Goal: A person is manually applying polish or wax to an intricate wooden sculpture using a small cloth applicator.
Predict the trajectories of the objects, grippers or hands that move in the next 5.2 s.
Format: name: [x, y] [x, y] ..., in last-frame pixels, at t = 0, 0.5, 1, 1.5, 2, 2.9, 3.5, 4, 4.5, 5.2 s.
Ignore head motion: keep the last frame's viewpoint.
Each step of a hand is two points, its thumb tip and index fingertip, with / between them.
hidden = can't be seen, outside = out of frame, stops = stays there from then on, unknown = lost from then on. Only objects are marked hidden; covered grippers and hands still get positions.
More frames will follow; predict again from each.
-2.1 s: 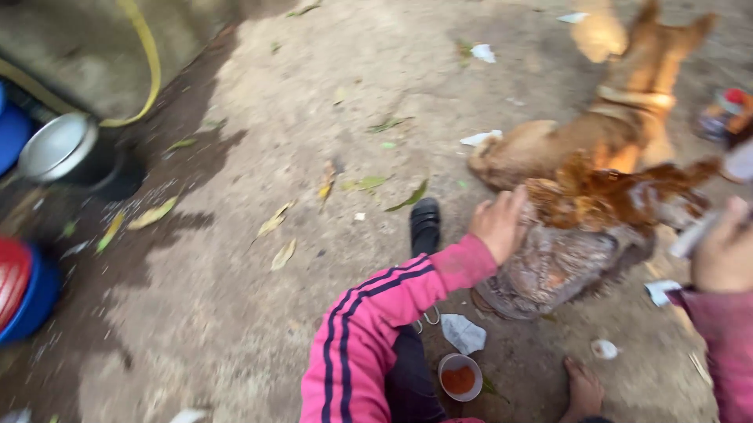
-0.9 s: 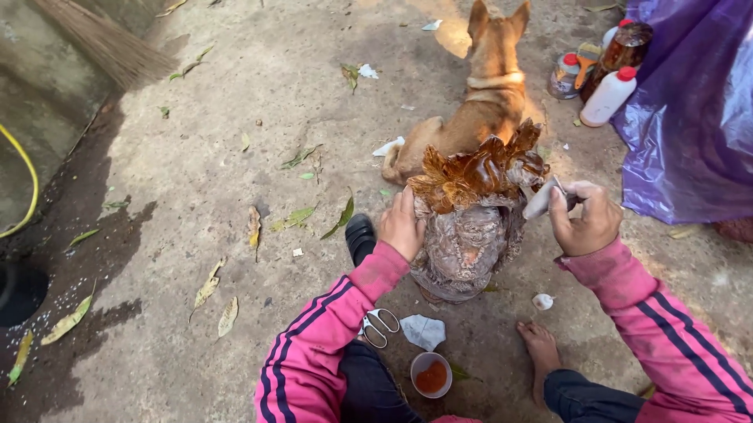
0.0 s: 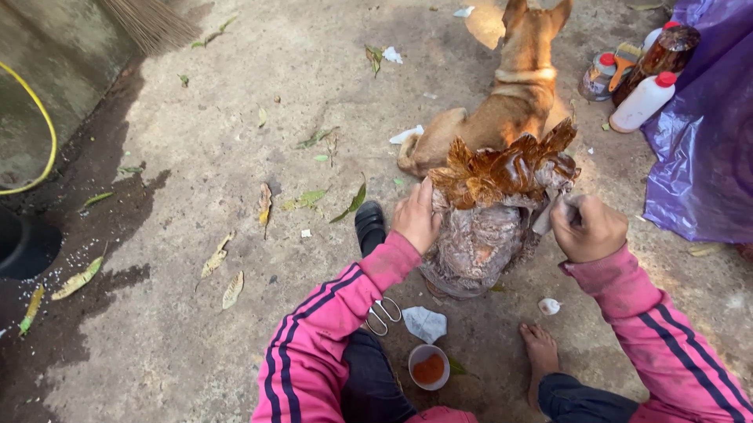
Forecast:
small folded gray cloth applicator: [549, 213] [552, 210] [555, 208] [549, 208] [536, 185] [582, 204] [574, 204] [594, 201] [580, 184] [566, 176]
right hand: [564, 198]/[572, 207] [560, 199]/[568, 202] [564, 201]/[557, 198] [555, 196]/[559, 201] [551, 176]/[547, 179] [578, 185]/[588, 181] [567, 199]/[571, 201] [589, 185]/[601, 186] [581, 178]/[583, 176] [570, 174]/[571, 174]

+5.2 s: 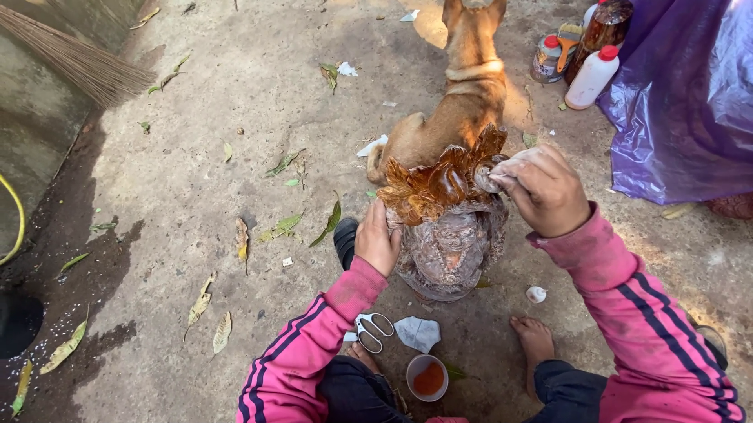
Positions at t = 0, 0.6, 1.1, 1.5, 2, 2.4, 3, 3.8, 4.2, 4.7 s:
small folded gray cloth applicator: [499, 174] [517, 181] [514, 177] [519, 189] [499, 197] [494, 201] [492, 211] [473, 195] stops
right hand: [501, 171]/[503, 171] [517, 180]/[520, 180] [512, 170]/[510, 168] [514, 188]/[515, 183] [498, 199]/[496, 195] [495, 202]/[495, 202] [500, 217]/[490, 209] [474, 210]/[472, 192] [482, 218]/[484, 210] [485, 210]/[484, 212]

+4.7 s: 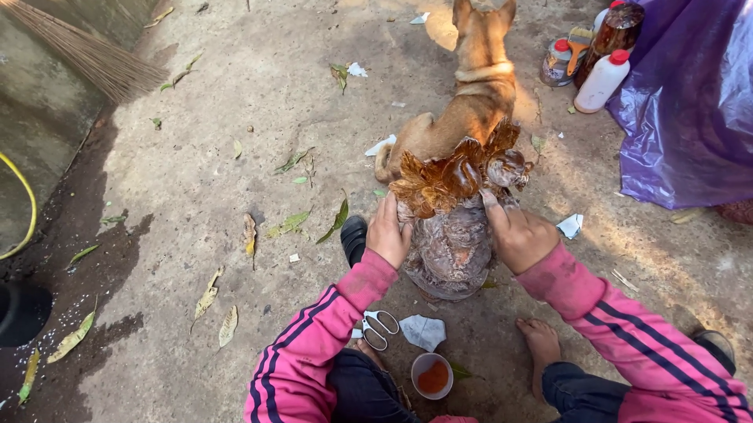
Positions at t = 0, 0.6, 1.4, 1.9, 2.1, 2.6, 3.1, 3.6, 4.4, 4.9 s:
small folded gray cloth applicator: [487, 195] [484, 194] [482, 192] [482, 191] [483, 195] [499, 208] [506, 202] [503, 213] [503, 199] [502, 197]
left hand: [407, 226]/[390, 192] [406, 227]/[392, 190] [404, 227]/[390, 190] [404, 226]/[389, 191] [403, 225]/[387, 189] [399, 225]/[387, 188] [398, 227]/[379, 192] [394, 223]/[373, 187] [389, 226]/[369, 195] [393, 224]/[376, 194]
right hand: [497, 209]/[495, 211] [493, 200]/[491, 203] [492, 200]/[487, 201] [493, 200]/[488, 204] [497, 207]/[497, 210] [516, 216]/[507, 213] [523, 209]/[512, 201] [511, 220]/[506, 216] [515, 205]/[503, 196] [515, 200]/[499, 193]

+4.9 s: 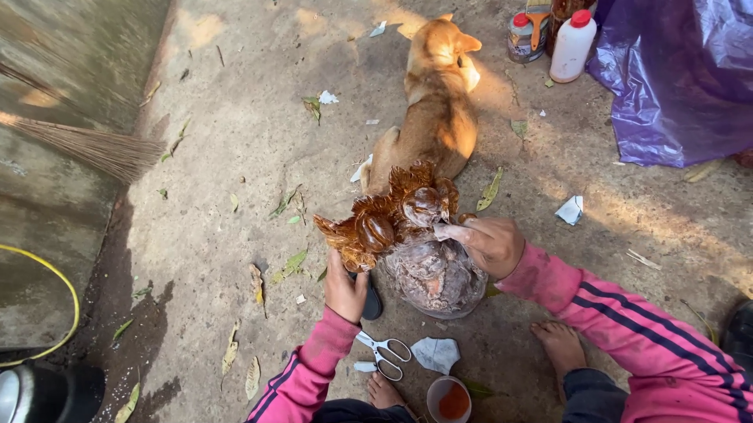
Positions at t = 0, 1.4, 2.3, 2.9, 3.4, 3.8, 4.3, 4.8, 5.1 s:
small folded gray cloth applicator: [447, 231] [467, 232] [488, 229] [487, 230] [491, 231] [492, 231] [488, 228] [485, 225] [492, 222]
right hand: [462, 231]/[443, 229] [474, 238]/[461, 235] [480, 228]/[486, 220] [472, 230]/[484, 221] [474, 231]/[487, 225] [477, 234]/[492, 226] [469, 231]/[486, 224] [464, 223]/[482, 222] [482, 219]/[489, 224]

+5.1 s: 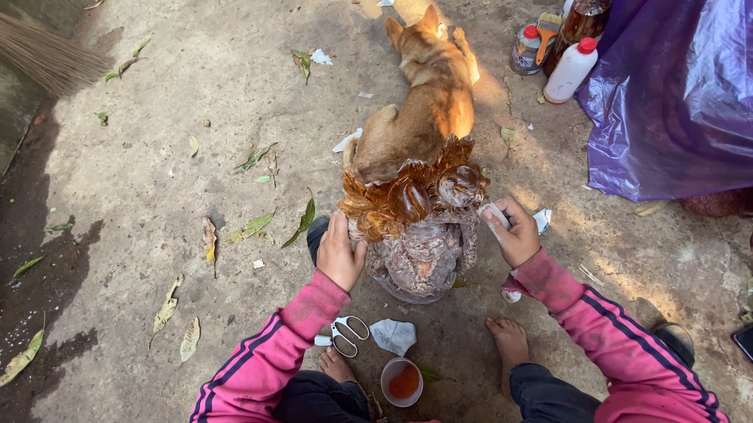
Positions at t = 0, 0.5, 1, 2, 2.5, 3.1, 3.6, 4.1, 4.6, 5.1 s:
carved wooden sculpture: [418, 222] [416, 226] [410, 231] [417, 240] [424, 239] [418, 249] [407, 251] [396, 253] stops
small folded gray cloth applicator: [493, 216] [482, 248] [390, 276] [500, 155] [483, 164] [487, 221] [480, 215] [444, 211] [440, 213] [448, 211]
left hand: [360, 245]/[343, 209] [369, 258]/[351, 218] [381, 287]/[385, 264] [386, 208]/[345, 171] [374, 204]/[341, 165] [339, 200]/[342, 148] [334, 197]/[340, 145] [323, 202]/[329, 148] [332, 206]/[338, 151] [323, 204]/[330, 148]
right hand: [485, 211]/[490, 218] [472, 249]/[481, 242] [399, 280]/[396, 272] [506, 134]/[504, 143] [477, 155]/[465, 161] [499, 201]/[490, 208] [478, 216]/[478, 211] [461, 213]/[440, 211] [453, 216]/[435, 216] [457, 215]/[442, 215]

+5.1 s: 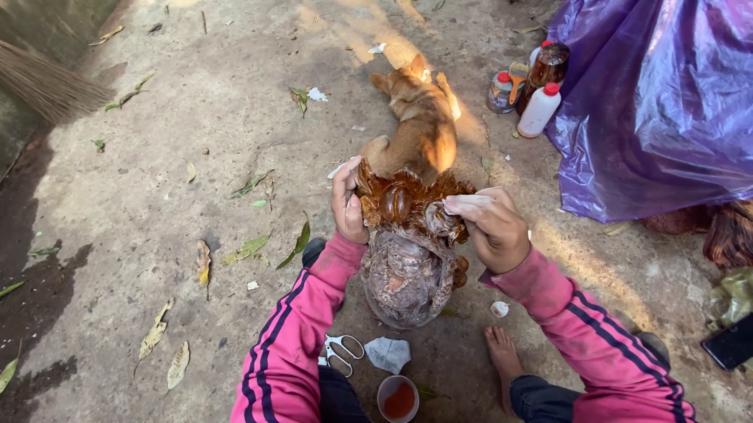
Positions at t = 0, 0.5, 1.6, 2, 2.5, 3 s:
carved wooden sculpture: [411, 244] [420, 241] [431, 233] [423, 235] [420, 237] [418, 239]
small folded gray cloth applicator: [454, 206] [470, 212] [472, 213] [473, 208] [473, 213] [457, 220]
right hand: [461, 209]/[449, 208] [477, 215]/[466, 214] [470, 213]/[468, 210] [469, 206]/[468, 205] [470, 213]/[468, 212] [460, 217]/[459, 216]

